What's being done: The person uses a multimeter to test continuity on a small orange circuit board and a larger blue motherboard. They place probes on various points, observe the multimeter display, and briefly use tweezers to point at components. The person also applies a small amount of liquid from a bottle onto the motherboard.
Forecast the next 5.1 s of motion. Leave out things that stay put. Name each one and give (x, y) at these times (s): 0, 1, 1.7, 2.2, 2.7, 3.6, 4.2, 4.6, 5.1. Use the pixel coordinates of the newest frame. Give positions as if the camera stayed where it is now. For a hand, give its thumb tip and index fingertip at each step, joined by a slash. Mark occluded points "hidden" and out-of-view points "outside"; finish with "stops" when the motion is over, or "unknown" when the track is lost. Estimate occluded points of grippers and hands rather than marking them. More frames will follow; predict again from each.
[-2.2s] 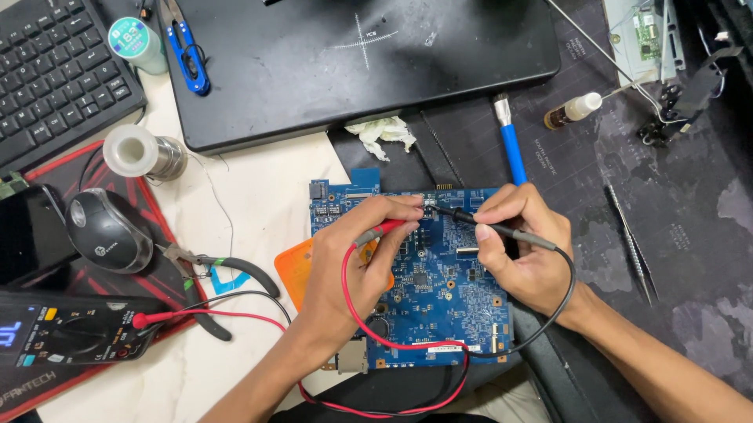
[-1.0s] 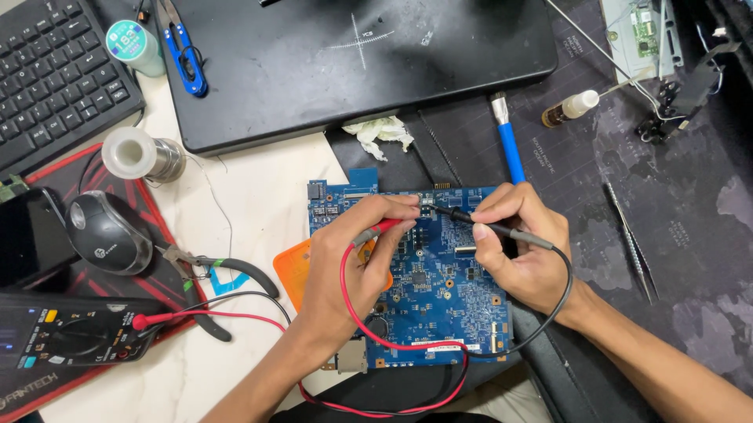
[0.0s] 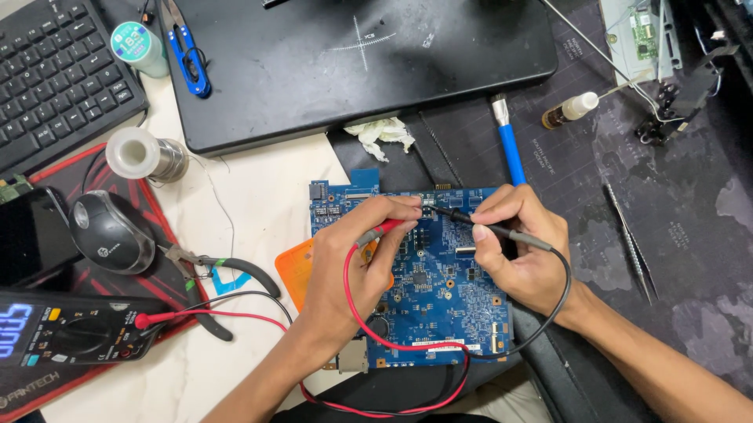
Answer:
red multimeter probe: (381, 230) (308, 338) (322, 344) (322, 344) (323, 343) (324, 343) (307, 328) (290, 290) (299, 294)
black multimeter probe: (487, 226) (422, 312) (416, 307) (416, 308) (415, 307) (416, 307) (438, 273) (414, 231) (413, 246)
left hand: (410, 227)/(414, 215) (330, 316)/(331, 299) (341, 320)/(341, 299) (342, 318)/(343, 298) (343, 319)/(344, 298) (344, 319)/(344, 298) (331, 302)/(325, 288) (316, 285)/(310, 270) (324, 287)/(316, 273)
right hand: (475, 232)/(484, 219) (401, 309)/(407, 296) (398, 306)/(402, 291) (398, 307)/(401, 290) (398, 308)/(399, 289) (398, 308)/(401, 290) (417, 279)/(417, 263) (398, 242)/(396, 233) (395, 255)/(396, 243)

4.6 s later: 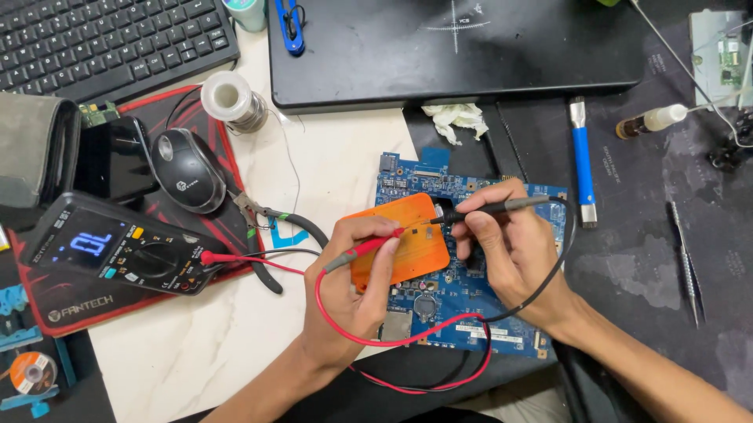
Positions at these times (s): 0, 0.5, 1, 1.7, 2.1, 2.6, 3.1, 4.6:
red multimeter probe: (365, 247) (374, 251) (376, 257) (377, 257) stops
black multimeter probe: (488, 209) (485, 223) (481, 225) stops
left hand: (390, 245)/(387, 230) (397, 249)/(394, 233) (401, 251)/(396, 236) (402, 251)/(397, 237) stops
right hand: (471, 217)/(467, 209) (465, 230)/(465, 219) (462, 231)/(462, 219) stops

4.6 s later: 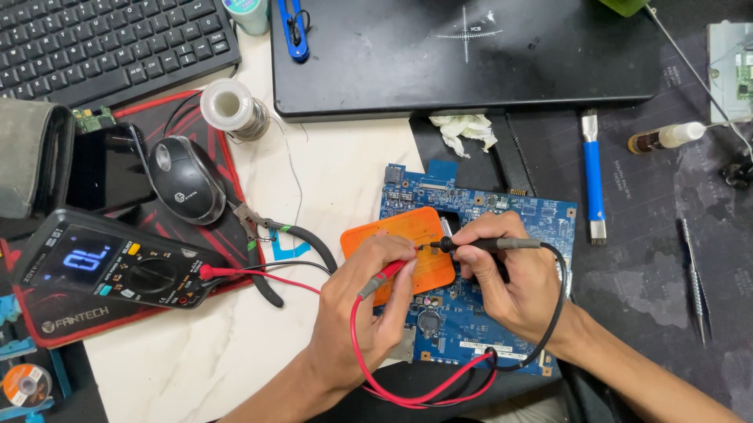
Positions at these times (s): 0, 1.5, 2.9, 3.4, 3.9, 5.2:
red multimeter probe: (386, 274) (485, 220) (481, 218) (478, 218) (477, 220) (550, 345)
black multimeter probe: (485, 243) (563, 230) (554, 230) (554, 230) (554, 230) (587, 319)
metal tweezers: (694, 280) (694, 280) (694, 280) (694, 280) (694, 280) (716, 287)
left hand: (409, 269)/(406, 257) (507, 222)/(507, 212) (497, 223)/(503, 207) (497, 222)/(501, 207) (496, 223)/(502, 208) (531, 396)/(557, 365)
right hand: (464, 249)/(465, 236) (557, 232)/(562, 218) (549, 232)/(555, 217) (547, 233)/(553, 218) (547, 233)/(554, 218) (685, 313)/(721, 265)

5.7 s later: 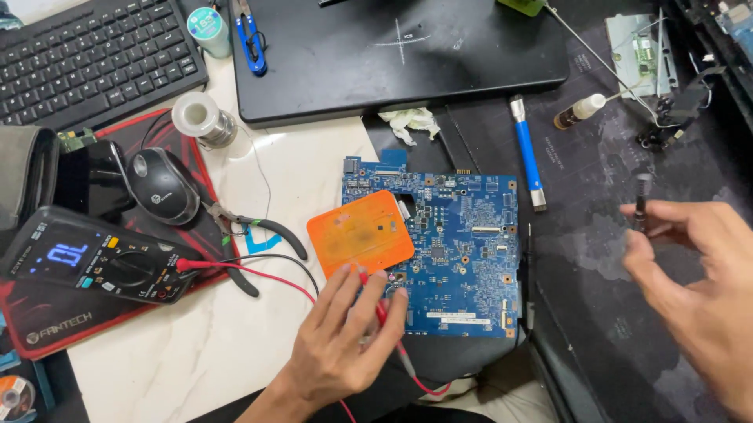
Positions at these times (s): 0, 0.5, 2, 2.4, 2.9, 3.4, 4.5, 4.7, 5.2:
red multimeter probe: (386, 320) (351, 291) (353, 286) (354, 285) (354, 284) (358, 294) (354, 289) (357, 291) (356, 307)
metal tweezers: (640, 211) (454, 216) (550, 201) (554, 190) (546, 189) (473, 215) (520, 194) (422, 221) (397, 227)
tiny black chip: hidden hidden hidden hidden (463, 196) (402, 229) (641, 257) stops
left hand: (393, 318)/(401, 293) (350, 300)/(361, 261) (344, 301)/(373, 258) (345, 300)/(378, 260) (350, 299)/(377, 260) (347, 296)/(373, 259) (348, 300)/(369, 261) (350, 302)/(368, 261) (360, 302)/(372, 274)
right hand: (624, 244)/(635, 212) (437, 232)/(434, 210) (521, 210)/(534, 187) (526, 202)/(536, 180) (524, 202)/(532, 179) (452, 229)/(449, 209) (494, 215)/(488, 215) (418, 275)/(410, 195) (414, 282)/(394, 190)

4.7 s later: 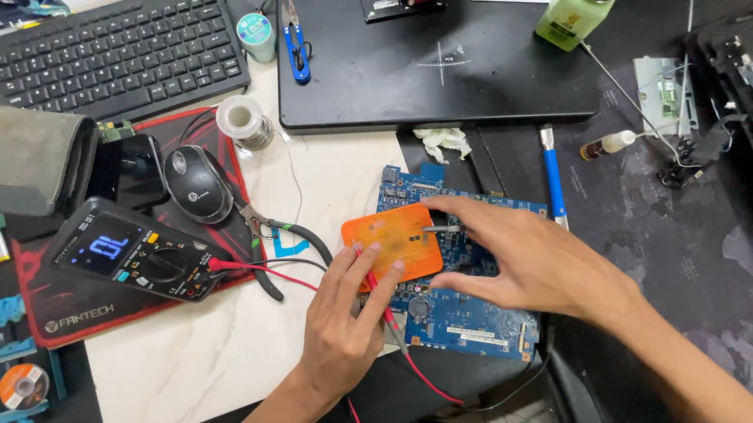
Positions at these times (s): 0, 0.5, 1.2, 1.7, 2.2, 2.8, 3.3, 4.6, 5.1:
red multimeter probe: (379, 294) (380, 309) (575, 299) (582, 301) (649, 331) (729, 326) (702, 289) (706, 298) (509, 279)
black multimeter probe: hidden hidden hidden hidden hidden outside (716, 306) (697, 313) (537, 318)
orange rectangular board: (392, 244) (395, 248) (635, 268) (624, 277) stops
metal tweezers: (445, 229) (422, 234) (701, 274) (749, 283) (713, 297) stops
left hand: (369, 306)/(393, 264) (382, 305)/(400, 277) (555, 321)/(588, 288) (563, 326)/(584, 303) (634, 353)/(669, 323) (628, 369)/(678, 349) (495, 266)/(507, 233) (495, 273)/(512, 232) (476, 301)/(563, 245)
right hand: (442, 281)/(437, 202) (438, 287)/(423, 197) (660, 317)/(689, 250) (724, 292)/(738, 269) (722, 339)/(727, 308) (718, 353)/(735, 367) (696, 309)/(734, 311) (673, 317)/(719, 304) (518, 319)/(541, 267)

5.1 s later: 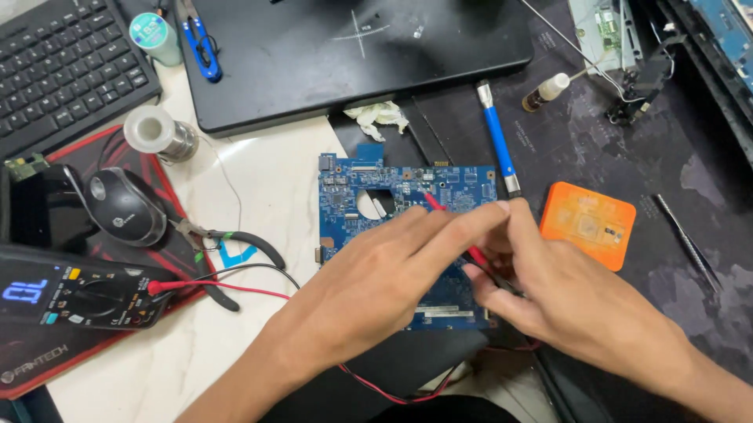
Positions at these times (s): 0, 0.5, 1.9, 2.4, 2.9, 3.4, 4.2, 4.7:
red multimeter probe: (468, 244) (359, 182) (360, 211) (359, 209) stops
black multimeter probe: (500, 280) (496, 237) (465, 220) (461, 218) (459, 218) (466, 223) (462, 222) (458, 222)
left hand: (424, 273)/(494, 203) (363, 209)/(380, 184) (381, 215)/(365, 211) (380, 214)/(363, 209) (375, 212)/(361, 205) stops
right hand: (481, 284)/(499, 228) (486, 234)/(478, 206) (439, 227)/(449, 212) (437, 225)/(445, 211) (433, 225)/(440, 210) (438, 226)/(445, 213) (436, 228)/(444, 216) (433, 229)/(441, 216)

